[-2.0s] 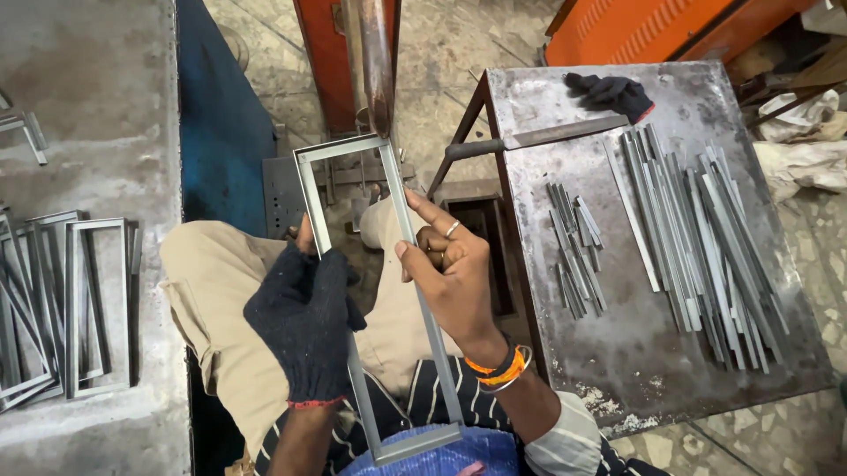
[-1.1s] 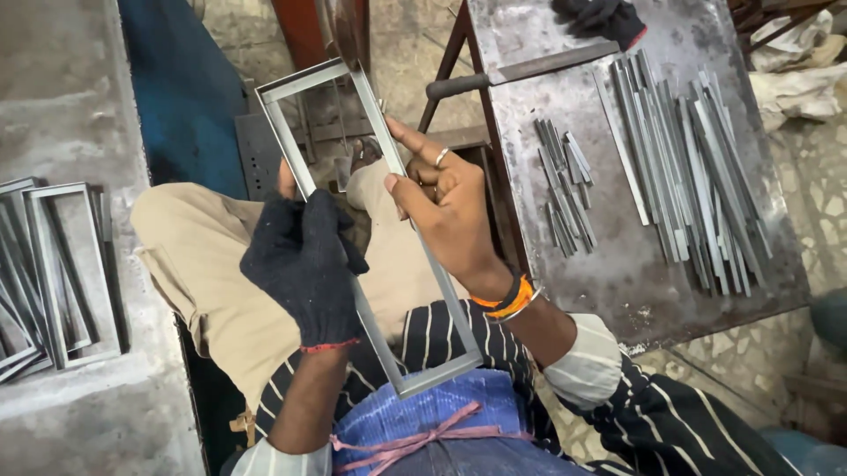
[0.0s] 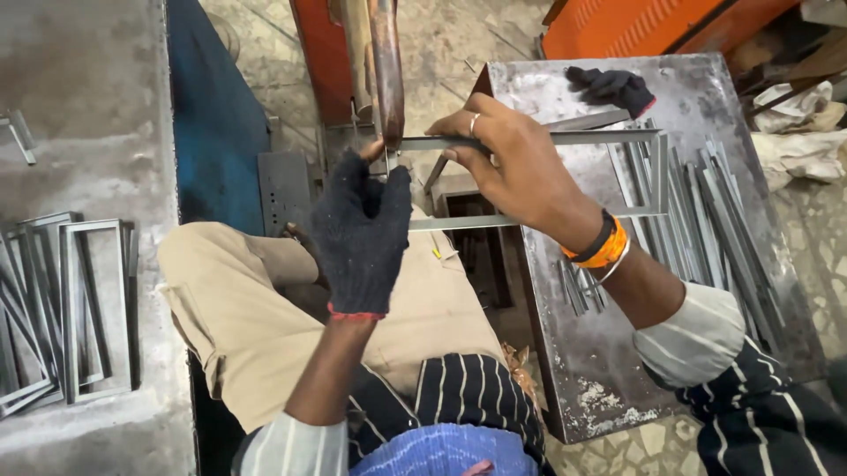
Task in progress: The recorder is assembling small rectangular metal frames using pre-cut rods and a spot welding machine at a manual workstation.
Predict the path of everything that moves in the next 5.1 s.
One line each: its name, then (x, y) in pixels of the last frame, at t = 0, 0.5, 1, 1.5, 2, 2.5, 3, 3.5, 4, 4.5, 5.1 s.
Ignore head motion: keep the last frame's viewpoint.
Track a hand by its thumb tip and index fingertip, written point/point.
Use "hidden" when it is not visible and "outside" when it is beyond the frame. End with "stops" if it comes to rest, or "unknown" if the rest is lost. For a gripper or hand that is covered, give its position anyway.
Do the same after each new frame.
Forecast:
rectangular metal frame: (523, 178) (525, 179) (523, 178) (531, 180) (493, 217) (430, 260) (301, 260) (255, 254) (230, 243) (214, 241) (243, 239)
left hand: (401, 173)/(383, 146) (398, 171)/(384, 139) (393, 169)/(380, 136) (403, 172)/(379, 140) (396, 223)/(390, 231) (475, 256)/(474, 246) (354, 189)/(389, 194) (234, 178)/(298, 237) (221, 145)/(282, 220) (223, 141)/(279, 214) (245, 145)/(294, 217)
right hand: (453, 152)/(437, 130) (457, 150)/(432, 132) (453, 149)/(428, 131) (458, 149)/(431, 127) (447, 166)/(432, 137) (399, 210)/(396, 180) (473, 182)/(477, 156) (422, 214)/(426, 176) (405, 211)/(409, 163) (398, 204)/(400, 161) (405, 206)/(406, 172)

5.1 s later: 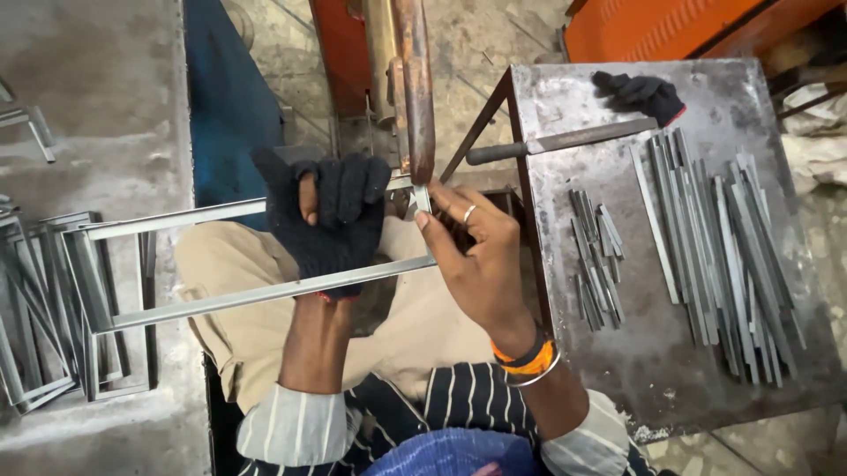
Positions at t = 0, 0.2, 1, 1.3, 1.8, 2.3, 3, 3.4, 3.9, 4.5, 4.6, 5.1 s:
rectangular metal frame: (258, 254) (249, 246) (75, 274) (74, 300) stops
long metal rod: (654, 227) (654, 227) (654, 227) (654, 227) (654, 227) (645, 202) (649, 209) (675, 208) (581, 215) (516, 255) (511, 253) (458, 252)
short metal rod: hidden hidden hidden hidden hidden hidden hidden hidden hidden (562, 227) (564, 226) (521, 240)
left hand: (259, 153)/(308, 228) (282, 160)/(323, 214) (75, 298)/(51, 293) (133, 278)/(127, 286) (427, 213)/(419, 205) (503, 250)/(492, 242) (514, 260)/(509, 253) (517, 261)/(512, 254) (505, 205)/(512, 216) (483, 236)/(482, 219) (481, 236)/(481, 221) (455, 223)/(446, 213)
right hand: (423, 217)/(425, 182) (423, 204)/(429, 184) (337, 284)/(343, 273) (365, 271)/(371, 259) (606, 210)/(605, 217) (630, 224)/(642, 226) (629, 227)/(641, 232) (667, 222)/(670, 223) (565, 223)/(561, 237) (563, 225)/(569, 226) (571, 222)/(573, 221) (518, 237)/(529, 202)

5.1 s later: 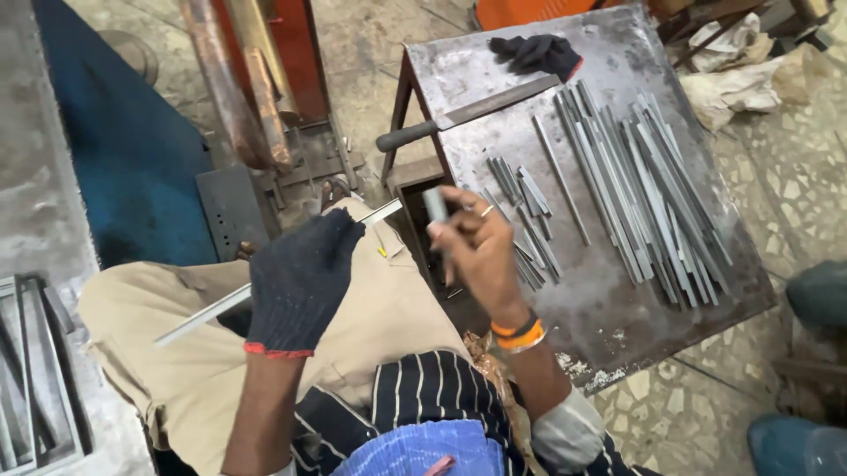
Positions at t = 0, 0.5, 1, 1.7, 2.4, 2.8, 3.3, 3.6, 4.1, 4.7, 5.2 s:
long metal rod: (281, 271) (155, 298) (68, 288) (56, 278) (259, 224) (460, 230) (568, 188) (565, 184) (478, 226) (395, 173) (394, 164)
short metal rod: (441, 231) (360, 244) (307, 225) (302, 220) (411, 200) hidden hidden hidden hidden (530, 213) (533, 199)
short metal rod: hidden hidden hidden hidden hidden hidden hidden (532, 175) (413, 201) (255, 213) (260, 206)
left hand: (357, 229)/(348, 220) (277, 249)/(264, 225) (218, 214)/(204, 221) (204, 199)/(195, 196) (252, 246)/(240, 218) (396, 245)/(395, 234) (423, 210)/(414, 209) (432, 223)/(423, 221) (424, 214)/(413, 195) (258, 206)/(247, 181) (267, 190)/(246, 164)
right hand: (436, 229)/(442, 193) (349, 250)/(345, 197) (295, 228)/(286, 172) (285, 213)/(279, 162) (411, 190)/(436, 182) (401, 264)/(409, 226) (527, 178)/(540, 166) (532, 178)/(551, 178) (435, 212)/(443, 214) (342, 182)/(340, 152) (330, 179)/(329, 148)

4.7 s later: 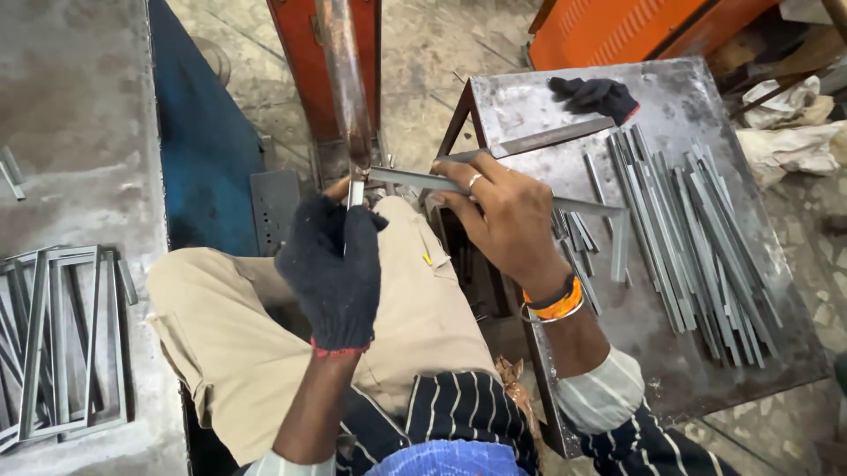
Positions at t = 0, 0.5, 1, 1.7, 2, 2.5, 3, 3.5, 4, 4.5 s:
long metal rod: (496, 193) (501, 185) (504, 185) (504, 181) (516, 200) (506, 240) (425, 252) (323, 265) (316, 314) (339, 333)
long metal rod: (606, 216) (606, 216) (606, 216) (606, 216) (606, 216) (606, 216) (615, 207) (627, 202) (465, 279) (416, 301)
short metal rod: (619, 246) (627, 232) (628, 229) (631, 231) (639, 241) (612, 258) (543, 267) (435, 351) (421, 431) (428, 460)
short metal rod: (353, 214) (358, 209) (364, 210) (364, 197) (391, 234) (399, 217) (338, 193) (276, 138) (290, 165) (328, 179)
left hand: (357, 209)/(351, 184) (365, 195)/(352, 169) (371, 195)/(360, 171) (370, 197)/(314, 154) (332, 234)/(381, 217) (475, 252)/(489, 245) (402, 237)/(403, 233) (302, 224)/(282, 192) (299, 267)/(267, 229) (326, 283)/(296, 236)
right hand: (436, 195)/(438, 168) (427, 191)/(430, 163) (434, 188)/(435, 167) (436, 183)/(437, 158) (459, 205)/(466, 187) (568, 229)/(540, 230) (596, 209)/(600, 208) (626, 189)/(631, 188) (449, 246)/(454, 200) (398, 266)/(400, 216)

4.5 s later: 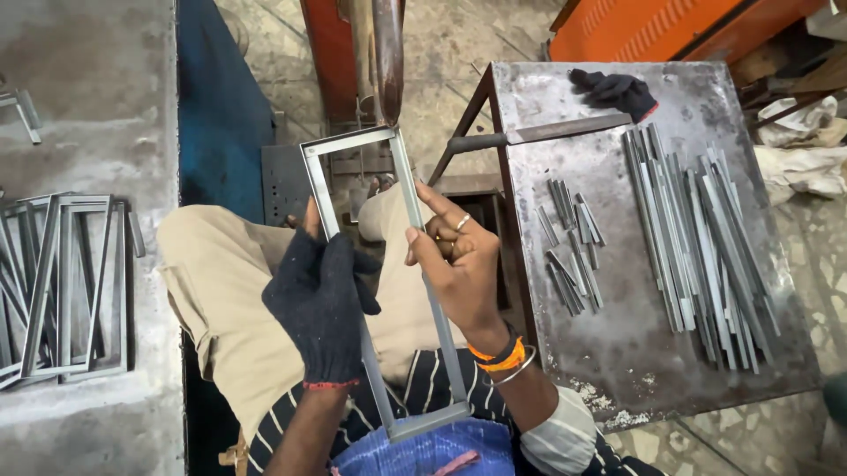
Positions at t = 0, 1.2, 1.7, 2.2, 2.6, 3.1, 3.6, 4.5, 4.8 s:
long metal rod: (349, 294) (383, 284) (538, 184) (538, 189) (538, 193) (539, 198) (536, 202) (382, 306) (301, 300)
long metal rod: (429, 267) (455, 250) (526, 108) (530, 110) (527, 114) (527, 117) (526, 124) (374, 231) (280, 218)
short metal rod: (429, 422) (496, 392) (662, 112) (660, 126) (663, 132) (664, 138) (657, 144) (517, 249) (126, 292)
short metal rod: (351, 140) (346, 145) (402, 179) (399, 174) (397, 175) (397, 177) (402, 183) (234, 289) (450, 231)
left hand: (341, 243)/(316, 195) (375, 244)/(330, 204) (401, 205)/(367, 205) (408, 166)/(391, 143) (405, 163)/(386, 131) (407, 163)/(386, 132) (408, 174)/(337, 120) (382, 227)/(398, 199) (385, 203)/(394, 194)
right hand: (412, 233)/(418, 185) (429, 219)/(427, 163) (453, 138)/(446, 112) (458, 140)/(435, 119) (456, 137)/(433, 118) (457, 138)/(433, 118) (465, 144)/(435, 123) (354, 245)/(326, 201) (456, 212)/(472, 164)

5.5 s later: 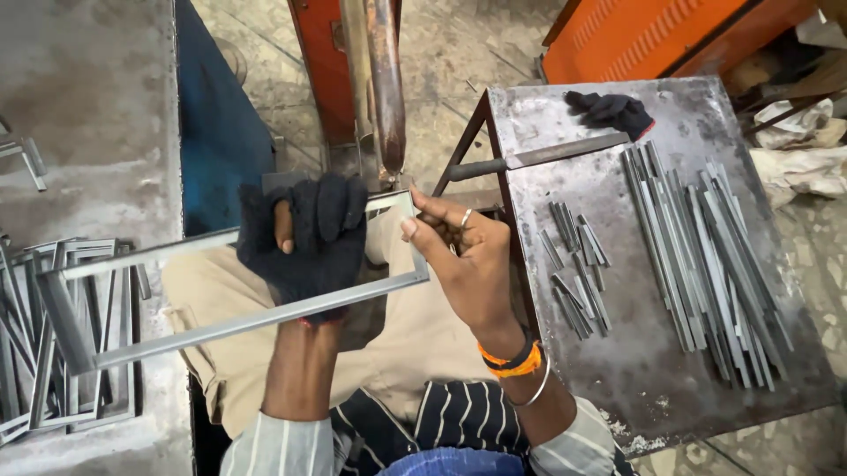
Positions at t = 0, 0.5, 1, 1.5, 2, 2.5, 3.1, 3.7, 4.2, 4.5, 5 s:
long metal rod: (259, 319) (249, 297) (260, 292) (174, 312) hidden hidden hidden hidden hidden hidden hidden
long metal rod: (232, 237) (217, 216) (232, 211) (176, 229) hidden hidden hidden hidden hidden hidden hidden
short metal rod: (66, 323) (55, 292) (76, 284) hidden hidden hidden hidden hidden hidden hidden hidden
short metal rod: (416, 235) (403, 222) (410, 213) hidden hidden hidden hidden hidden hidden hidden hidden
long metal rod: hidden hidden hidden hidden hidden hidden (631, 212) (631, 215) (640, 253) (501, 227) (446, 232)
long metal rod: hidden hidden hidden hidden hidden hidden (621, 207) (616, 215) (635, 232) stops
left hand: (241, 191)/(286, 257) (271, 184)/(303, 222) (298, 172)/(293, 195) (187, 243)/(150, 259) (48, 331)/(39, 337) (427, 228)/(420, 224) (510, 249)/(505, 248) (519, 256)/(514, 256) (522, 248)/(515, 237) (500, 203)/(509, 198) (482, 206)/(474, 200)
right hand: (409, 225)/(413, 190) (399, 223)/(402, 180) (403, 220)/(408, 180) (361, 265)/(367, 259) (347, 283)/(348, 276) (527, 238)/(536, 242) (610, 218)/(616, 218) (620, 224)/(630, 228) (621, 226)/(626, 232) (524, 253)/(532, 245) (556, 213)/(561, 215)

